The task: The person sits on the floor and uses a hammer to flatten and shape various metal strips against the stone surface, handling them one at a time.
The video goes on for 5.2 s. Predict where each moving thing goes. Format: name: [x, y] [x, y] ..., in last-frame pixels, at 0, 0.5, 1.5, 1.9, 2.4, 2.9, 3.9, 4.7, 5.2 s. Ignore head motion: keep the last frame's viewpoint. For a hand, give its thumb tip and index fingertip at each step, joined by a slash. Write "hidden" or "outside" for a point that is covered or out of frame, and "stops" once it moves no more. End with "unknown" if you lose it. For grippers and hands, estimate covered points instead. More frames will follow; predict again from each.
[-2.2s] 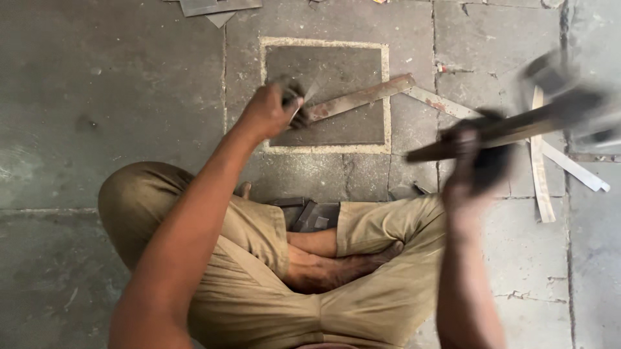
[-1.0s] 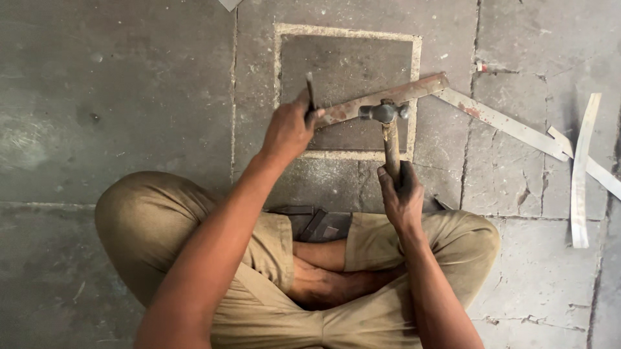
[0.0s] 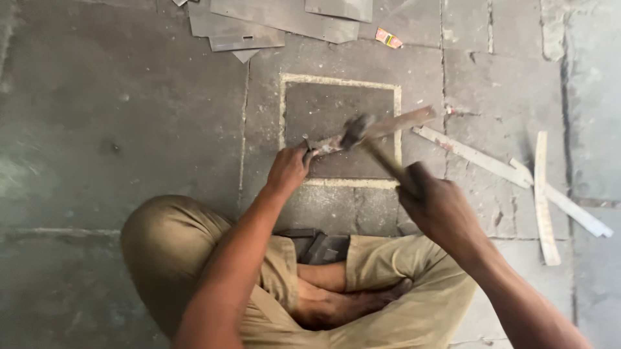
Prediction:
ball-peen hammer with wooden handle: [384, 161] [370, 167] [370, 226] [370, 226] [370, 226] [367, 208] [412, 146] [357, 241] [357, 241]
thin steel punch: [309, 148] [309, 142] [312, 119] [244, 85] [319, 138] [325, 136] [332, 143] [288, 99] [322, 128]
rusty brown metal strip: [367, 132] [367, 132] [384, 137] [337, 148] [321, 153] [321, 152] [325, 152] [290, 118] [277, 119]
left hand: [316, 149]/[313, 145] [317, 148]/[318, 142] [308, 129]/[309, 127] [265, 98]/[266, 105] [322, 148]/[315, 154] [329, 148]/[323, 144] [332, 152]/[330, 141] [290, 109]/[284, 106] [328, 141]/[324, 140]
right hand: [409, 192]/[419, 187] [392, 195]/[399, 191] [438, 151]/[428, 145] [392, 151]/[389, 150] [383, 154]/[379, 155] [371, 228]/[381, 218] [423, 192]/[433, 183] [359, 152]/[358, 146] [335, 148]/[335, 145]

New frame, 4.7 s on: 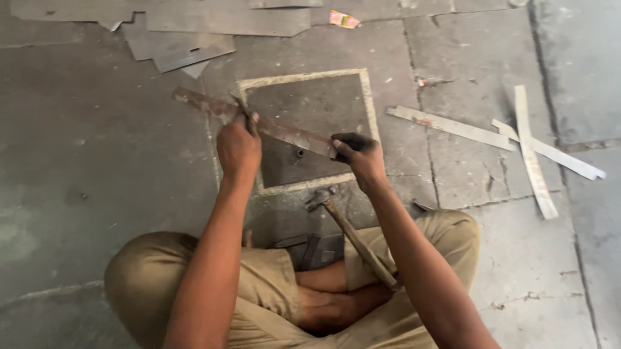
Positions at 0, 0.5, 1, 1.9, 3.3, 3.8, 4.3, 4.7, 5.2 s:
ball-peen hammer with wooden handle: [353, 236] [353, 236] [352, 201] [406, 139] [376, 190] [545, 209] [388, 138] [581, 182] [344, 156]
thin steel punch: [244, 110] [288, 130] [295, 135] [304, 142] [313, 225] stops
rusty brown metal strip: [257, 123] [244, 127] [241, 122] [241, 122] [250, 116] [263, 130] [275, 131] [285, 130] [295, 130]
left hand: [253, 115]/[247, 113] [301, 139]/[297, 138] [305, 143]/[301, 138] [308, 145]/[302, 135] [295, 121]/[300, 103] [300, 136]/[299, 122] [318, 138]/[313, 123] [249, 116]/[207, 101] [257, 121]/[230, 118]
right hand: [335, 143]/[333, 137] [310, 144]/[311, 140] [361, 224]/[366, 212] [392, 178]/[404, 166] [363, 204]/[367, 194] [439, 162]/[440, 151] [382, 166]/[393, 164] [490, 156]/[499, 136] [348, 180]/[360, 178]

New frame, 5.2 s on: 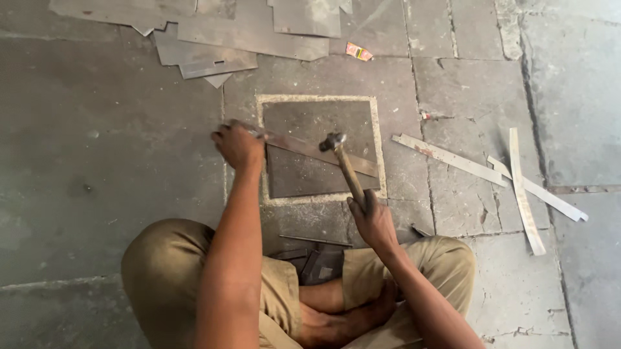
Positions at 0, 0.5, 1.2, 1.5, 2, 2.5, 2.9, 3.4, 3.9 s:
ball-peen hammer with wooden handle: [350, 177] [596, 217] [338, 174] [368, 178] [405, 179] [362, 153] [374, 143] [372, 136] [324, 173]
rusty brown metal strip: [304, 148] [342, 162] [348, 164] [354, 164] [302, 140] [282, 144] [303, 139] [324, 139] [329, 138]
left hand: [268, 136]/[243, 130] [294, 158]/[288, 150] [291, 157]/[287, 141] [300, 159]/[302, 144] [240, 144]/[229, 142] [228, 161]/[207, 155] [255, 150]/[240, 144] [273, 153]/[262, 143] [272, 157]/[259, 148]
right hand: [352, 200]/[363, 199] [496, 186]/[480, 176] [347, 197]/[358, 192] [364, 205]/[374, 208] [389, 203]/[395, 211] [362, 169]/[373, 165] [358, 172]/[370, 168] [360, 179]/[368, 178] [330, 204]/[341, 201]

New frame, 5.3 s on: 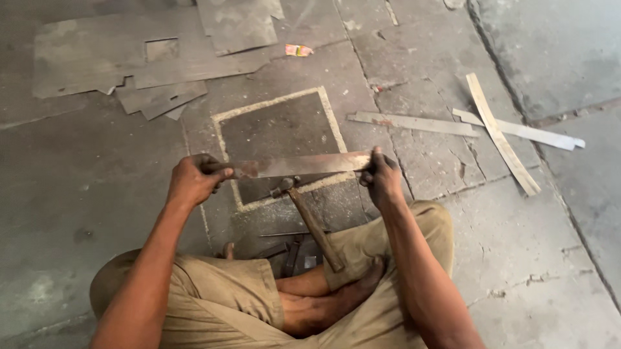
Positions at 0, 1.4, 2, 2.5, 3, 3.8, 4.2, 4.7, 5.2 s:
ball-peen hammer with wooden handle: [310, 223] [309, 222] [317, 164] [316, 159] [313, 168] [305, 168] [301, 185] [311, 222] [315, 239]
rusty brown metal strip: [299, 166] [381, 42] stops
notched silver strip with rust spot: [414, 123] [334, 130] [243, 167] [240, 169] [244, 171] [213, 147] [213, 146] [215, 147] [222, 142]
left hand: [230, 174]/[221, 171] [290, 132]/[287, 128] [216, 181]/[192, 171] [218, 180]/[195, 170] [220, 187]/[198, 181] [260, 164]/[247, 167] [263, 164]/[249, 165] [228, 145]/[218, 159] [226, 147]/[224, 155]
right hand: [379, 143]/[369, 156] [310, 230]/[320, 208] [325, 180]/[332, 167] [325, 175]/[327, 149] [324, 184]/[323, 158] [319, 191]/[319, 161] [322, 206]/[315, 178] [327, 233]/[326, 213] [270, 162]/[277, 142]

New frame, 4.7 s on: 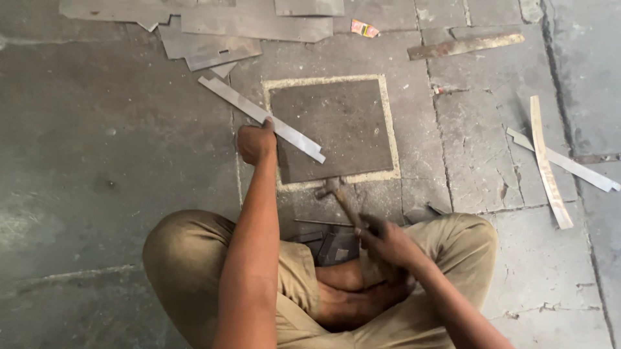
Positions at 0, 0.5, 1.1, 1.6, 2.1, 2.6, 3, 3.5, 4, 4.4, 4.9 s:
ball-peen hammer with wooden handle: [351, 215] [356, 234] stops
thin steel punch: [325, 223] [325, 223] [325, 223] [325, 223] [325, 223] [325, 223] [325, 223] [321, 217] [317, 211] [315, 207] [313, 222]
notched silver strip with rust spot: [262, 117] [271, 115] [282, 134] [277, 131] [306, 136] [307, 133] [292, 135] [279, 127] [307, 117] [314, 115] [325, 102]
left hand: [271, 117]/[257, 129] [271, 119]/[265, 126] [345, 158]/[335, 157] [342, 155]/[329, 159] [279, 114]/[272, 105] [285, 112]/[279, 101] [309, 134]/[301, 120] [310, 135]/[300, 119] [314, 217]/[312, 220] [292, 214]/[299, 201] [303, 228]/[296, 217]
right hand: [361, 228]/[361, 207] [318, 145]/[328, 125] [385, 155]/[371, 167] [378, 152]/[364, 167] [386, 147]/[375, 162] [388, 145]/[377, 159] [373, 167]/[372, 144] [379, 149]/[368, 157] [359, 154]/[352, 159] [369, 144]/[362, 145] [358, 156]/[355, 154]

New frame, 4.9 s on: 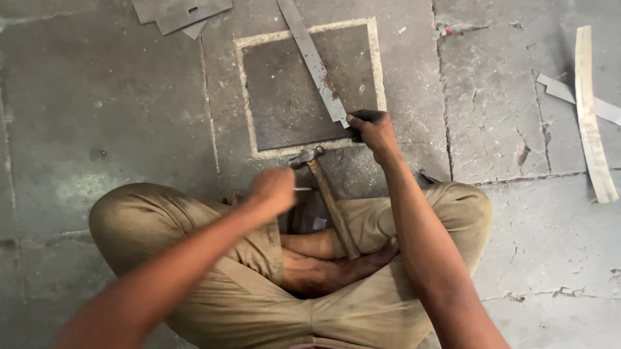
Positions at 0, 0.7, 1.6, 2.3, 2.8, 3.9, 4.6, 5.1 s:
ball-peen hammer with wooden handle: [329, 202] [329, 202] [533, 97] [325, 105] [350, 208] [350, 208] [343, 197] [316, 113]
thin steel punch: [296, 189] [213, 54] [290, 94] [296, 108] [297, 113] [275, 92] [289, 99] [299, 110]
notched silver strip with rust spot: [311, 56] [287, 49] [290, 52] [290, 52] [290, 52] [283, 39] [277, 43] [277, 43]
left hand: [290, 195]/[284, 184] [257, 80]/[262, 87] [306, 108]/[303, 108] [306, 116]/[301, 108] [294, 125]/[301, 110] [295, 105]/[295, 106] [302, 113]/[302, 112] [307, 116]/[306, 107]
right hand: [347, 116]/[346, 115] [304, 114]/[304, 113] [422, 152]/[428, 143] [362, 143]/[374, 140] [392, 113]/[412, 69] [294, 85]/[297, 75] [338, 196]/[349, 186] [351, 129]/[363, 135]

